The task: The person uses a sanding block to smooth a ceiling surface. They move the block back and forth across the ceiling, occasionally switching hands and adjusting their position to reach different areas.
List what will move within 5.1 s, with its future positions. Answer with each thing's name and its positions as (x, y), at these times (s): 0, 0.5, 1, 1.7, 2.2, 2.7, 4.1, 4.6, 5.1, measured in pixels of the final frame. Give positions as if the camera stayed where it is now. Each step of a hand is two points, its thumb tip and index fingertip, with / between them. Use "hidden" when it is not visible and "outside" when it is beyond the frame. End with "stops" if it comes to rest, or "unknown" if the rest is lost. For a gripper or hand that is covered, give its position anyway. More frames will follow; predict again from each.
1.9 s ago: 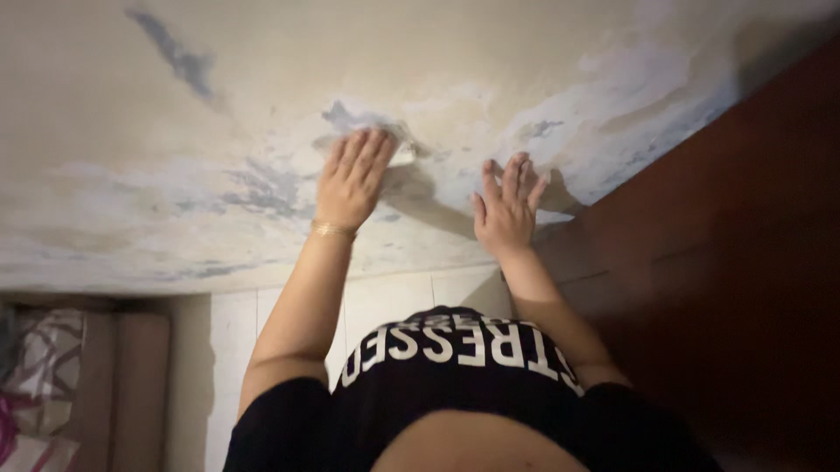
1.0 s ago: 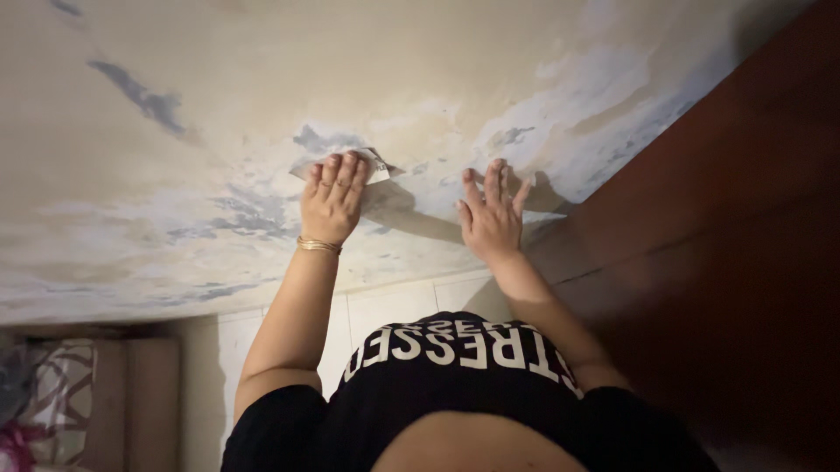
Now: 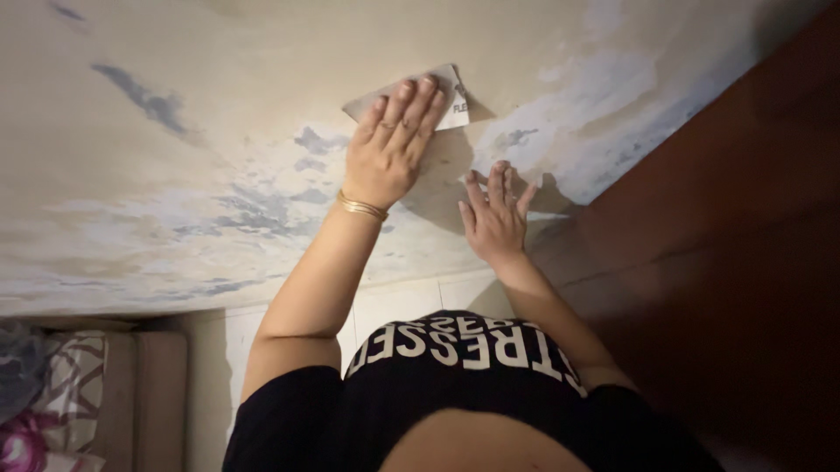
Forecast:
folded sandpaper sheet: (412, 102) (382, 138) (343, 161) (354, 160) (390, 121) (390, 120) (376, 138) (364, 156) (407, 109)
left hand: (409, 127)/(434, 89) (382, 155)/(401, 125) (347, 174)/(365, 149) (354, 168)/(375, 142) (391, 145)/(406, 114) (393, 141)/(405, 111) (379, 150)/(393, 123) (369, 168)/(380, 142) (411, 131)/(423, 99)

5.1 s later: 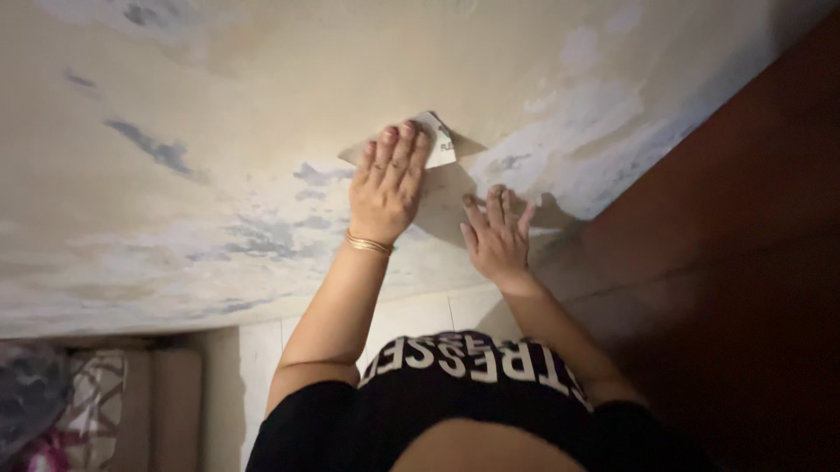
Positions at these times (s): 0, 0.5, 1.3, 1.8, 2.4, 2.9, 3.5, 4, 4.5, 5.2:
folded sandpaper sheet: (403, 144) (391, 165) (397, 139) (362, 202) (381, 194) (412, 168) (376, 147) (355, 210) (354, 205) (350, 200)
left hand: (408, 165)/(418, 134) (392, 184)/(404, 156) (402, 168)/(409, 136) (369, 211)/(375, 189) (384, 201)/(396, 178) (415, 182)/(428, 152) (382, 169)/(389, 143) (362, 216)/(366, 195) (363, 207)/(365, 188) (362, 201)/(359, 184)

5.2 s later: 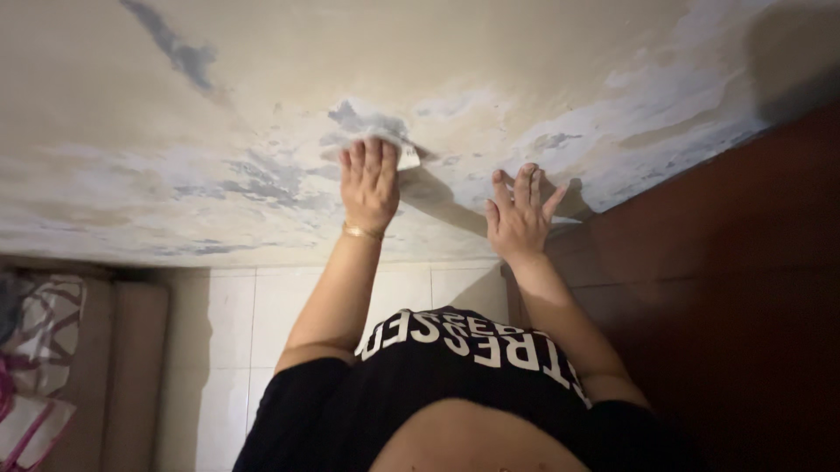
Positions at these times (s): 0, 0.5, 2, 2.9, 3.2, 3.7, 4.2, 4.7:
folded sandpaper sheet: (374, 153) (424, 119) (567, 152) (529, 159) (511, 158) (474, 157) (560, 136) (495, 159)
left hand: (386, 157)/(388, 138) (428, 136)/(442, 106) (553, 176)/(588, 150) (518, 182)/(551, 156) (502, 181)/(537, 156) (472, 176)/(498, 153) (557, 159)/(585, 132) (495, 176)/(522, 152)
right hand: (488, 202)/(497, 171) (490, 206)/(500, 177) (565, 239)/(570, 229) (553, 258)/(563, 237) (556, 261)/(569, 238) (549, 257)/(558, 232) (559, 251)/(570, 226) (553, 256)/(564, 231)

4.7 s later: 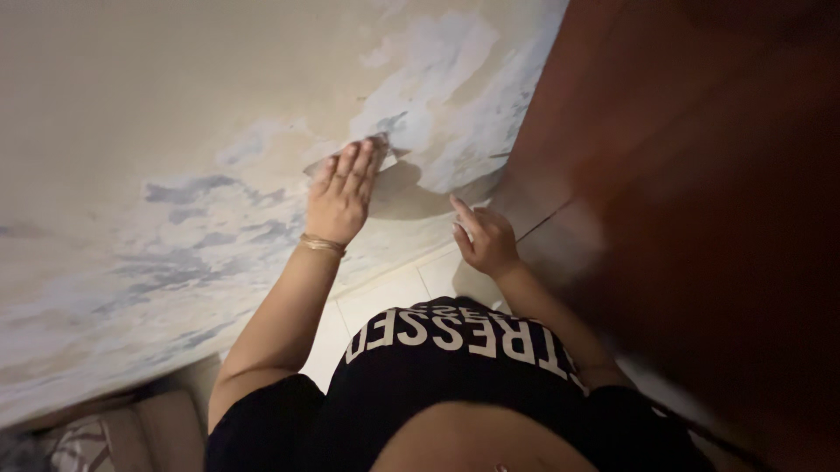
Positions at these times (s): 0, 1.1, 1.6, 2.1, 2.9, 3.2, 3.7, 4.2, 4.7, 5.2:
folded sandpaper sheet: (353, 159) (391, 115) (417, 74) (364, 138) (323, 142) (378, 70) (322, 132) (357, 89) (372, 49) (326, 133)
left hand: (363, 173)/(374, 141) (393, 143)/(407, 106) (417, 102)/(434, 58) (371, 159)/(386, 124) (333, 166)/(345, 131) (384, 96)/(395, 57) (330, 145)/(342, 108) (359, 114)/(378, 70) (372, 92)/(389, 41) (331, 150)/(347, 113)
right hand: (457, 223)/(453, 195) (470, 224)/(471, 201) (468, 226)/(468, 202) (463, 239)/(462, 215) (443, 243)/(439, 220) (451, 243)/(447, 219) (453, 253)/(449, 230) (461, 257)/(459, 235) stops

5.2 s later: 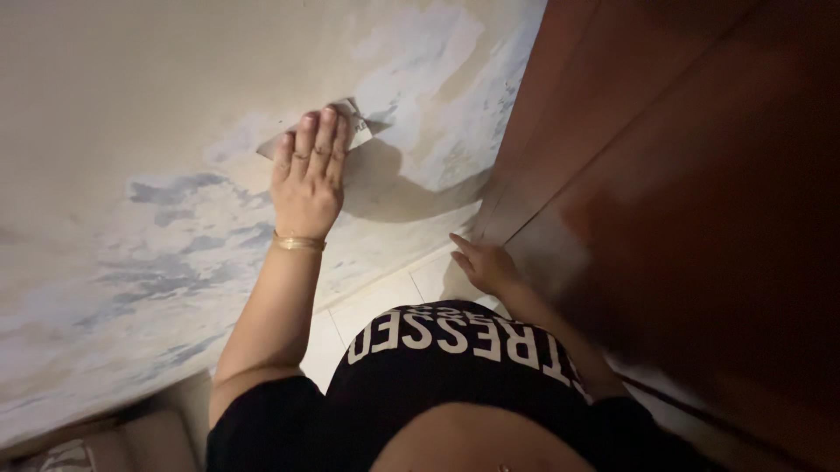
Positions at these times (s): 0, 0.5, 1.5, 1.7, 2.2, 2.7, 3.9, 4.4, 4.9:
folded sandpaper sheet: (319, 131) (365, 42) (351, 112) (366, 51) (332, 128) (351, 0) (364, 108) (362, 88) outside
left hand: (324, 149)/(340, 110) (372, 80)/(387, 27) (355, 132)/(373, 91) (373, 83)/(386, 26) (341, 151)/(353, 105) (364, 52)/outside (369, 125)/(381, 86) (372, 106)/(381, 64) (344, 3)/outside
right hand: (453, 256)/(451, 234) (458, 256)/(455, 234) (454, 277)/(457, 262) (442, 259)/(443, 244) (411, 177)/(404, 157) (438, 214)/(421, 202) (454, 231)/(447, 218) (458, 229)/(451, 216) (460, 213)/(454, 199)

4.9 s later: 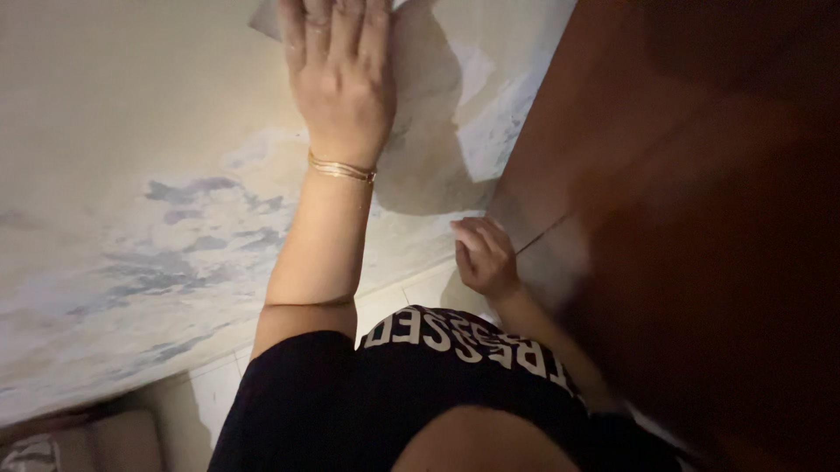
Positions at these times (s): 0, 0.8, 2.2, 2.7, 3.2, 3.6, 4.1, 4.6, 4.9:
folded sandpaper sheet: (322, 13) hidden (368, 185) (422, 63) (400, 41) (368, 89) (320, 127) (355, 56) (339, 86)
left hand: (370, 39)/outside (399, 77)/(410, 41) (342, 186)/(364, 183) (248, 218)/(168, 201) (231, 209)/(156, 198) (232, 207)/(160, 194) (183, 215)/(103, 191) (96, 132)/outside (112, 144)/(40, 63)
right hand: (461, 237)/(456, 224) (466, 249)/(460, 233) (395, 199)/(392, 172) (416, 106)/(420, 65) (402, 75)/(377, 46) (371, 104)/(349, 87) (325, 147)/(300, 133) (347, 105)/(327, 74) (356, 102)/(332, 83)

